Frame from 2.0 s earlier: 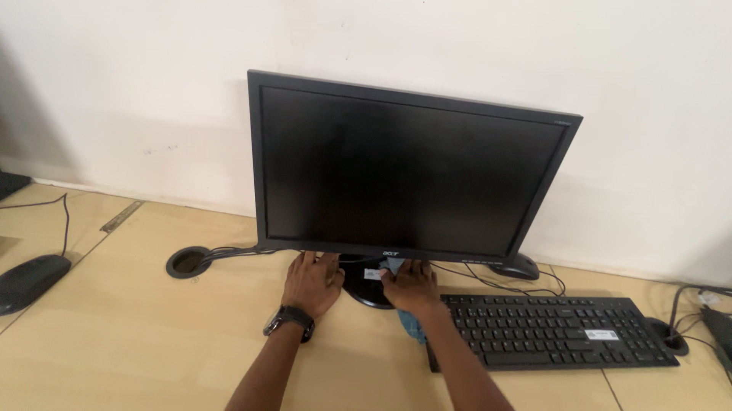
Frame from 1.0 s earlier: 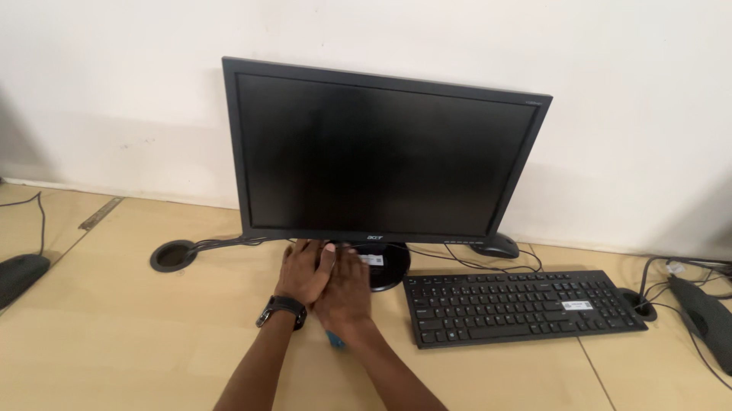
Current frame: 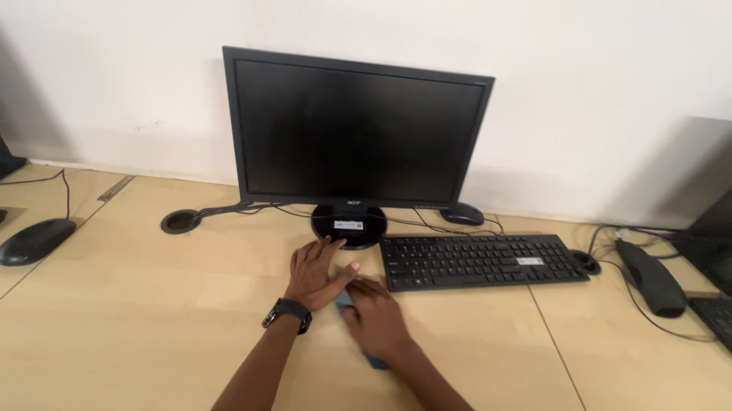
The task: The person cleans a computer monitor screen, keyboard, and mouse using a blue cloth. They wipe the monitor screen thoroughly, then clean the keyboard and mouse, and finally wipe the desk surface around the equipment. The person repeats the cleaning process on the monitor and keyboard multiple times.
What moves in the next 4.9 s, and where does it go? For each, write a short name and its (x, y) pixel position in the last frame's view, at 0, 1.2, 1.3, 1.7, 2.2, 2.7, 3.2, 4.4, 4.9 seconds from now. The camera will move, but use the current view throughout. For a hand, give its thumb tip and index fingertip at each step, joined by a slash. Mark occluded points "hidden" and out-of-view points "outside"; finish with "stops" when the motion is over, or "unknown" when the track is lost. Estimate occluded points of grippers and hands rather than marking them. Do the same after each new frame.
blue cloth: (357, 324) (431, 319) (429, 319) (423, 317) (412, 324) (448, 321) (582, 329) (590, 328) (590, 328)
black keyboard with white sticker: (483, 261) (483, 261) (483, 261) (485, 259) (486, 258) (489, 256) (477, 253) (376, 282) (336, 290)
left hand: (357, 267)/(340, 239) (372, 218)/(347, 208) (373, 218)/(350, 214) (360, 216)/(344, 214) (353, 227)/(342, 217) (372, 246)/(333, 206) (398, 283)/(368, 236) (299, 260)/(262, 255) (262, 265)/(219, 243)
right hand: (349, 308)/(347, 285) (428, 292)/(431, 305) (426, 291)/(428, 306) (418, 294)/(419, 308) (406, 301)/(408, 315) (439, 283)/(447, 291) (536, 274)/(551, 258) (469, 262)/(497, 277) (462, 270)/(472, 276)

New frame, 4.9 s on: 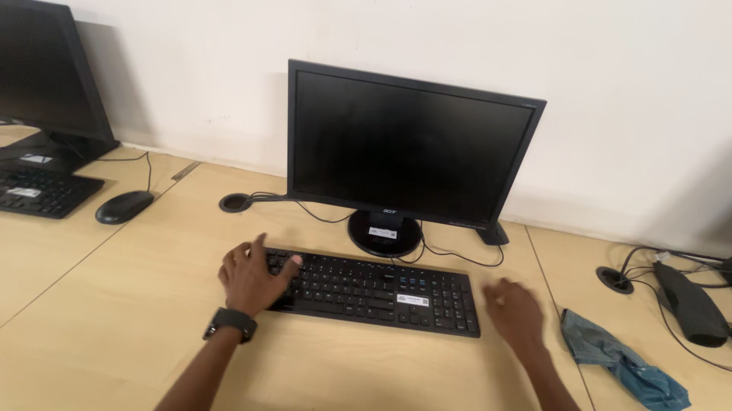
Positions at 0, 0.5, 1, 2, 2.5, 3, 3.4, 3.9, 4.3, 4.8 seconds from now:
blue cloth: (621, 362) (615, 373) (615, 369) (463, 298) (388, 304) (405, 301) (348, 303) (317, 302) (320, 290) (310, 298)
black keyboard with white sticker: (364, 291) (347, 292) (357, 293) (368, 285) (376, 289) stops
left hand: (299, 261)/(263, 237) (408, 334)/(406, 263) (393, 341)/(408, 269) (285, 245)/(271, 252) (280, 243)/(275, 249) (271, 244)/(272, 245) (268, 238)/(278, 248) (254, 239)/(280, 245) (252, 237)/(275, 243) (259, 241)/(269, 243)
right hand: (488, 287)/(498, 294) (546, 324)/(567, 306) (566, 323)/(605, 320) (414, 288)/(415, 265) (334, 285)/(351, 268) (353, 283)/(376, 249) (310, 289)/(327, 258) (268, 310)/(274, 271) (268, 280)/(274, 242) (258, 324)/(257, 290)

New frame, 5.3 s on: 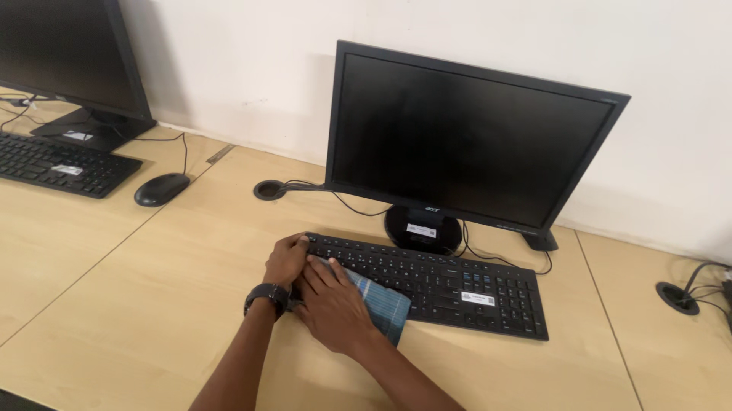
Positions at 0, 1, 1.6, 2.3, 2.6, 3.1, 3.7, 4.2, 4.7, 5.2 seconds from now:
blue cloth: (368, 301) (558, 350) (382, 264) (514, 287) (522, 289) (528, 292) (574, 324) (582, 377) (556, 325) (601, 361)
black keyboard with white sticker: (419, 285) (419, 283) (436, 280) (433, 280) (440, 282) (441, 282) (426, 282) (437, 282) (428, 277) (428, 285)
left hand: (305, 237)/(308, 236) (300, 234)/(307, 231) (308, 238)/(316, 240) (307, 240)/(319, 237) (311, 241)/(321, 238) (305, 238)/(316, 235) (310, 231)/(320, 231) (315, 222)/(322, 223) (323, 224)/(322, 216) (320, 229)/(310, 235)
right hand: (297, 309)/(301, 276) (503, 316)/(530, 290) (323, 247)/(327, 224) (468, 275)/(477, 249) (499, 274)/(503, 254) (492, 269)/(500, 248) (548, 284)/(554, 271) (536, 325)/(556, 320) (549, 281)/(548, 279) (590, 297)/(591, 309)

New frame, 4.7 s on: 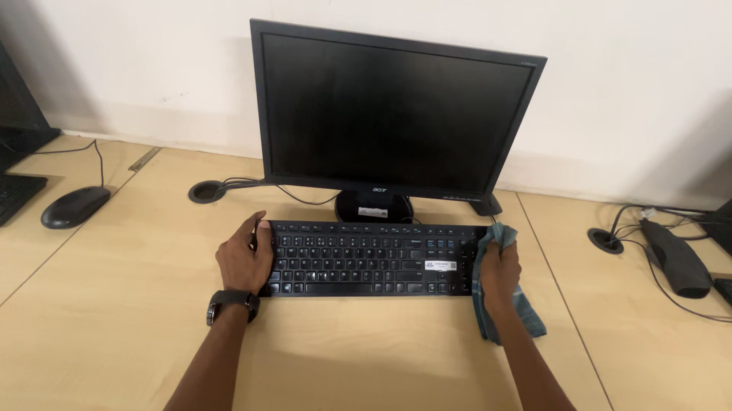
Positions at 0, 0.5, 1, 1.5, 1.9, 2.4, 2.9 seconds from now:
blue cloth: (503, 285) (546, 312) (515, 259) (532, 253) (580, 269) (590, 275) (589, 283)
black wired mouse: (486, 205) (486, 205) (479, 203) (496, 200) (531, 227) (540, 253) (553, 261)
left hand: (263, 222)/(262, 214) (263, 228)/(255, 236) (260, 232)/(241, 242) (289, 225)/(266, 214) (435, 246)/(426, 216) (524, 288)/(489, 259) (542, 293)/(499, 256)
right hand: (493, 246)/(492, 244) (531, 254)/(533, 265) (475, 217)/(503, 204) (487, 222)/(511, 222) (545, 250)/(551, 232) (559, 255)/(556, 227) (562, 286)/(574, 262)

